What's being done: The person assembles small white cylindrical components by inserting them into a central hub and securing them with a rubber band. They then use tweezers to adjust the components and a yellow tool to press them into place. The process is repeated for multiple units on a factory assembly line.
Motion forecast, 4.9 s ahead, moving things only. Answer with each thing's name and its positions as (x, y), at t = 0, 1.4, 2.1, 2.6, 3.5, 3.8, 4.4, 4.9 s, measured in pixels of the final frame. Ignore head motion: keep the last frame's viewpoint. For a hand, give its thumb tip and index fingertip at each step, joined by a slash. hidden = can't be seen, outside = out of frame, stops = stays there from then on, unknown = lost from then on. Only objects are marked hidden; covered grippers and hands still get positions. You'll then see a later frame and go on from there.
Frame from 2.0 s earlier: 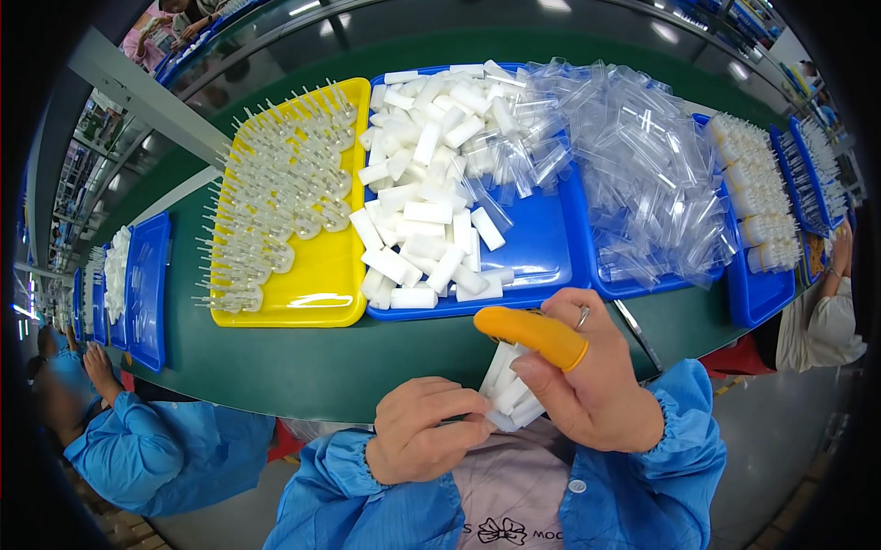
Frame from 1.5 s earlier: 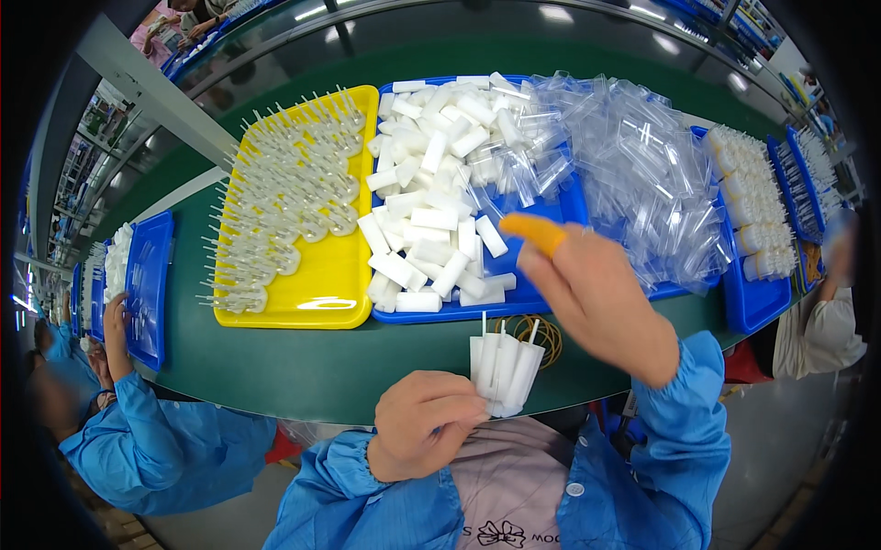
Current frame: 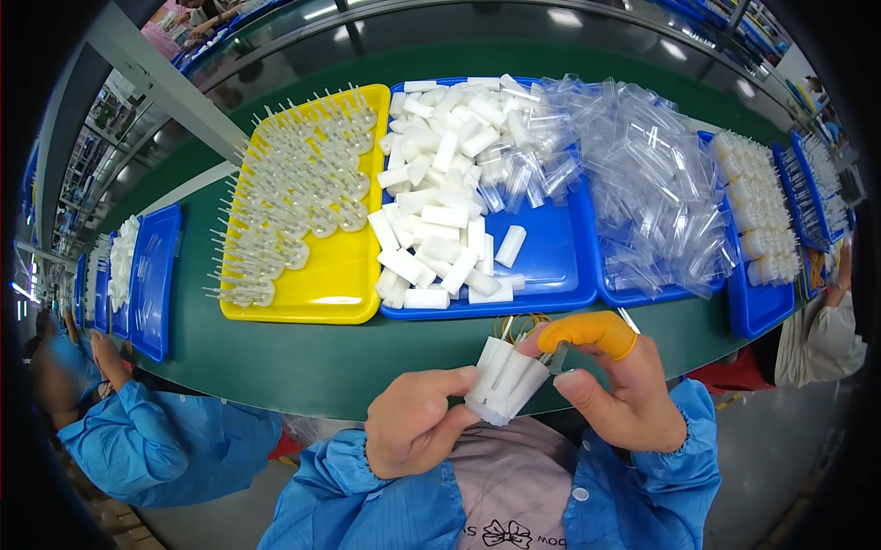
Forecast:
hub assembly with white cylinders: (505, 382) (538, 418) (500, 367) (499, 363) (504, 362) (504, 361) (507, 370) (516, 359)
clear plastic sleeve: (541, 364) (541, 415) hidden hidden hidden hidden hidden hidden
clear plastic sleeve: hidden hidden (595, 310) (600, 364) (567, 369) (567, 369) (559, 366) (550, 365)
left hand: (477, 410)/(454, 380) (508, 447)/(529, 468) (501, 402)/(483, 348) (498, 403)/(486, 349) (503, 394)/(494, 357) (498, 390)/(496, 358) (498, 395)/(507, 374) (510, 390)/(488, 333)
right hand: (555, 379)/(546, 337) (559, 395)/(534, 374) (590, 339)/(572, 291) (580, 389)/(604, 338) (585, 363)/(583, 348) (579, 369)/(584, 350) (574, 357)/(579, 344) (570, 359)/(575, 343)

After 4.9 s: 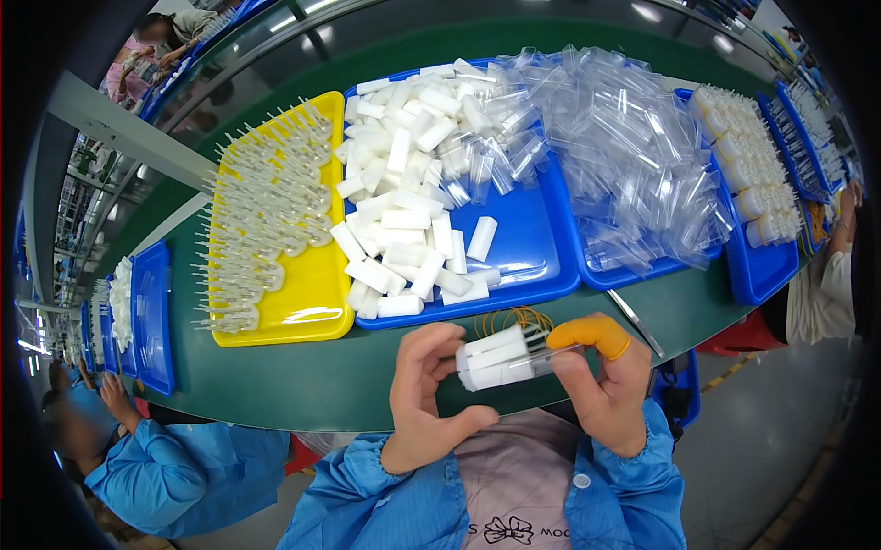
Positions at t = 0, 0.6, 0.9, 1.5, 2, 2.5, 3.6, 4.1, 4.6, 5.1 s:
hub assembly with white cylinders: (496, 360) (497, 385) (490, 366) (469, 356) (466, 371) (461, 363) (459, 356) (488, 376) (515, 397) (533, 403)
clear plastic sleeve: (530, 364) (507, 392) (499, 377) hidden hidden hidden hidden hidden hidden hidden
clear plastic sleeve: hidden hidden hidden hidden hidden hidden (670, 329) (663, 344) (594, 368) (580, 385)
left hand: (492, 393)/(462, 336) (482, 420)/(467, 371) (481, 403)/(460, 359) (457, 398)/(432, 353) (454, 412)/(431, 367) (448, 403)/(424, 359) (446, 394)/(422, 351) (478, 419)/(448, 370) (503, 441)/(483, 371) (519, 448)/(514, 384)
right hand: (551, 356)/(556, 338) (535, 392)/(544, 371) (526, 376)/(526, 355) (490, 196)/(439, 176) (467, 182)/(440, 169) (582, 281)/(561, 250) (638, 335)/(659, 298) (663, 356)/(666, 323) (598, 380)/(611, 334) (603, 400)/(631, 306)

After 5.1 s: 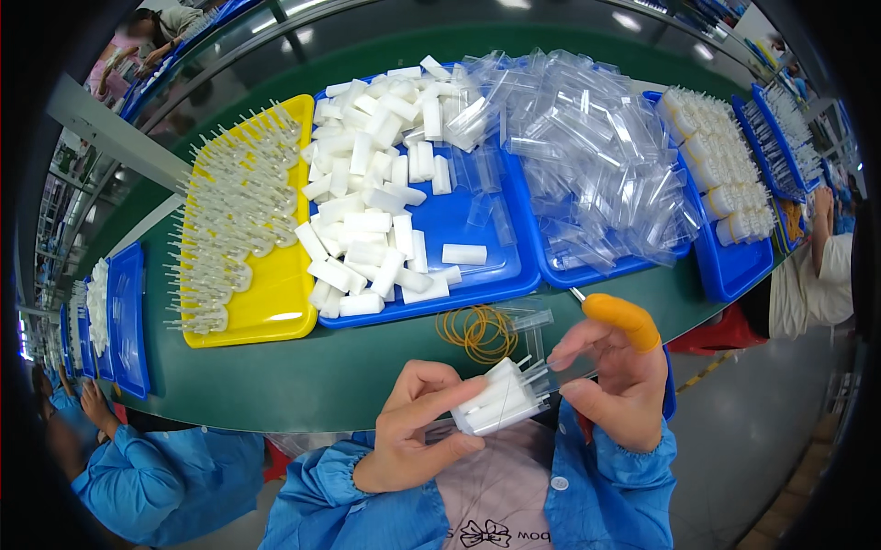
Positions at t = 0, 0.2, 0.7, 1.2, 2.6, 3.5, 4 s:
hub assembly with white cylinders: (494, 400) (495, 400) (493, 396) (493, 380) (482, 380) (488, 385) (474, 349)
clear plastic sleeve: (540, 381) (537, 389) (550, 384) (555, 370) (547, 341) (524, 365) (527, 333)
left hand: (483, 445)/(474, 381) (489, 446)/(479, 387) (485, 439)/(486, 399) (482, 417)/(485, 379) (486, 419)/(466, 363) (490, 424)/(483, 375) (464, 391)/(437, 336)
right hand: (565, 396)/(591, 301) (566, 405)/(586, 323) (552, 380)/(587, 372) (552, 370)/(574, 351) (558, 319)/(572, 310) (535, 335)/(549, 331) (548, 340)/(553, 300)

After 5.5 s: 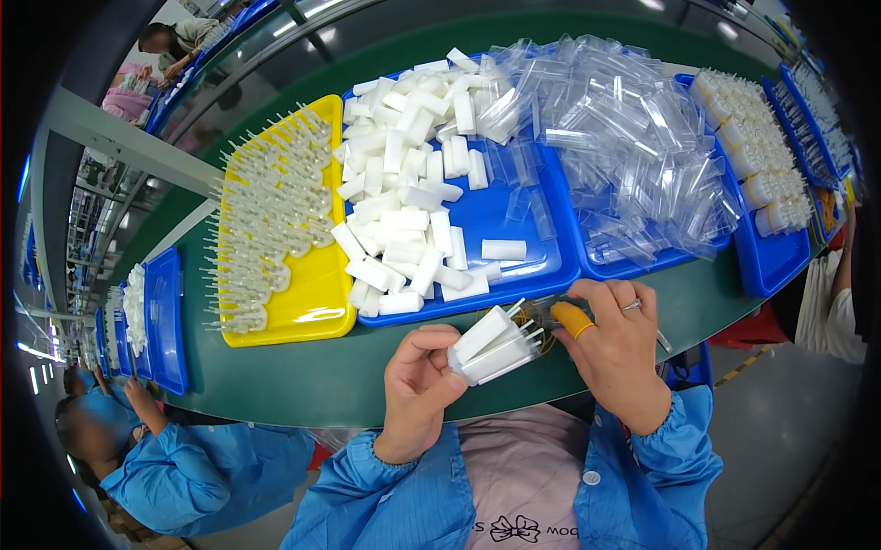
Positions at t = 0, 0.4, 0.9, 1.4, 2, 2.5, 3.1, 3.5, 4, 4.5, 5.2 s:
hub assembly with white cylinders: (490, 348) (498, 354) (509, 363) (524, 374) (532, 383) (531, 361) (533, 386) (531, 384) (509, 356) (508, 358) (533, 371)
clear plastic sleeve: (553, 313) (626, 318) (586, 335) (579, 354) (592, 365) (572, 367) (549, 393) (539, 393) hidden hidden hidden
clear plastic sleeve: (577, 326) (577, 326) (577, 326) (577, 326) (577, 326) (577, 326) (577, 326) (577, 326) (576, 331) (612, 338) (598, 351)
left hand: (465, 383)/(453, 339) (482, 395)/(463, 354) (493, 406)/(474, 368) (507, 414)/(505, 365) (511, 416)/(532, 380) (509, 411)/(499, 346) (510, 423)/(504, 369) (506, 418)/(503, 365) (479, 390)/(472, 340) (480, 394)/(470, 340) (513, 414)/(508, 363)
right hand: (567, 334)/(568, 308) (615, 334)/(627, 300) (593, 354)/(589, 302) (601, 357)/(593, 310) (602, 376)/(610, 335) (603, 377)/(615, 341) (569, 408)/(587, 382) (565, 406)/(577, 374) (575, 351)/(589, 306) (620, 353)/(618, 335) (613, 364)/(610, 321)

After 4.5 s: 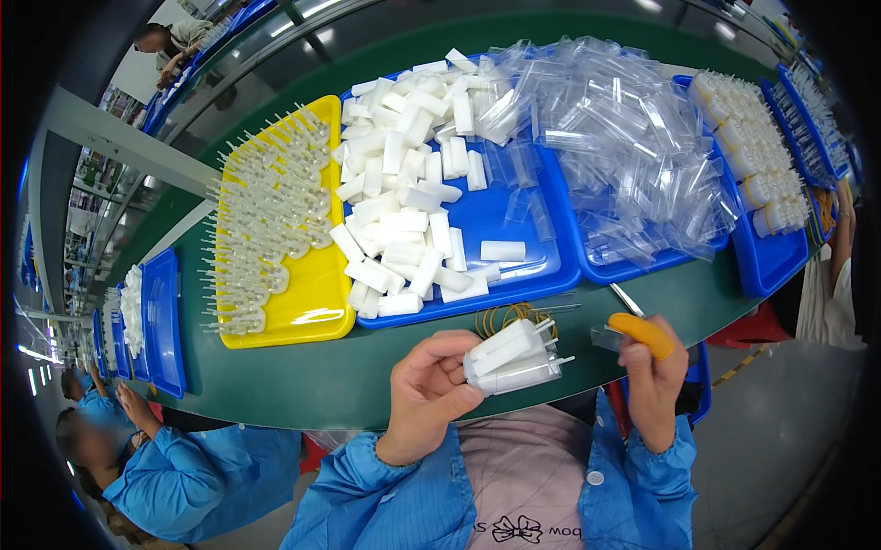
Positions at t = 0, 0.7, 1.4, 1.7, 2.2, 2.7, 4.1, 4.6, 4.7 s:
hub assembly with white cylinders: (509, 359) (533, 372) (544, 389) (541, 363) (539, 390) (512, 351) (520, 367) stops
clear plastic sleeve: (613, 338) (599, 352) (602, 377) (599, 351) (551, 397) hidden hidden hidden hidden
clear plastic sleeve: (555, 307) (555, 307) (555, 307) (555, 307) (555, 307) (555, 307) (587, 349) (576, 349) (575, 349)
left hand: (482, 395)/(471, 341) (514, 415)/(509, 364) (518, 424)/(528, 372) (513, 404)/(507, 350) (512, 420)/(511, 373) (482, 387)/(474, 343) (496, 403)/(484, 367) (500, 399)/(503, 351) (501, 398)/(506, 350)
right hand: (620, 354)/(618, 336) (614, 365)/(611, 322) (603, 397)/(606, 347) (610, 363)/(620, 326) (569, 416)/(584, 383) (575, 359)/(582, 331) (605, 340)/(613, 312) (591, 350)/(609, 325) (589, 351)/(609, 325)

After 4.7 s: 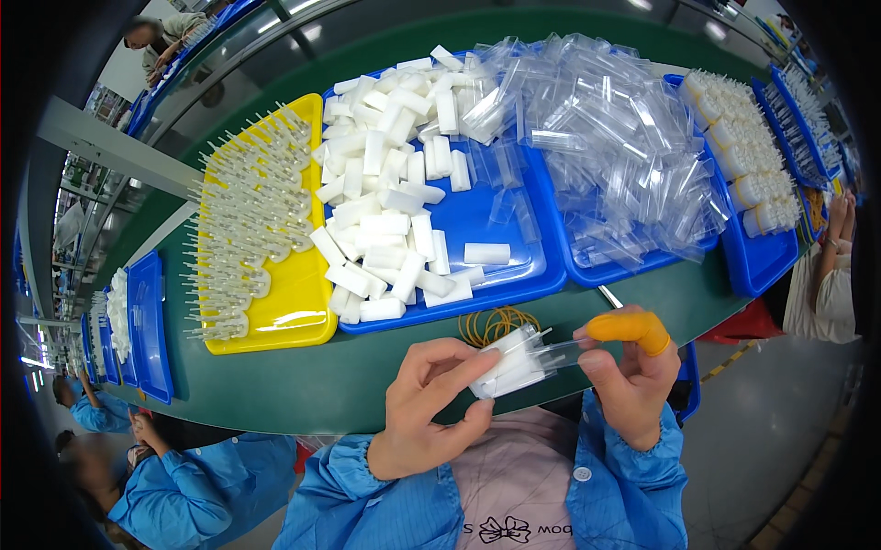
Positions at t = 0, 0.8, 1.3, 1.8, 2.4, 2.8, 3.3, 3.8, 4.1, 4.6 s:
hub assembly with white cylinders: (508, 366) (522, 393) (537, 417) (518, 410) (516, 411) (459, 412) (409, 393) (461, 412) (473, 403) (467, 417)
clear plastic sleeve: (560, 355) (558, 386) (548, 412) hidden hidden hidden hidden hidden hidden hidden
yellow rubber band: hidden hidden hidden hidden hidden hidden (520, 336) (621, 392) (511, 374) (528, 401)
left hand: (486, 403)/(489, 356) (494, 425)/(517, 390) (522, 437)/(540, 358) (515, 436)/(545, 379) (488, 415)/(538, 382) (431, 423)/(514, 369) (453, 428)/(456, 344) (502, 456)/(508, 390) (510, 444)/(519, 359) (501, 468)/(513, 415)
right hand: (575, 356)/(595, 330) (575, 381)/(589, 354) (570, 411)/(579, 360) (515, 460)/(515, 360) (508, 450)/(510, 382) (526, 419)/(534, 353) (521, 336)/(530, 325) (599, 364)/(593, 368) (525, 376)/(533, 364) (569, 370)/(554, 367)

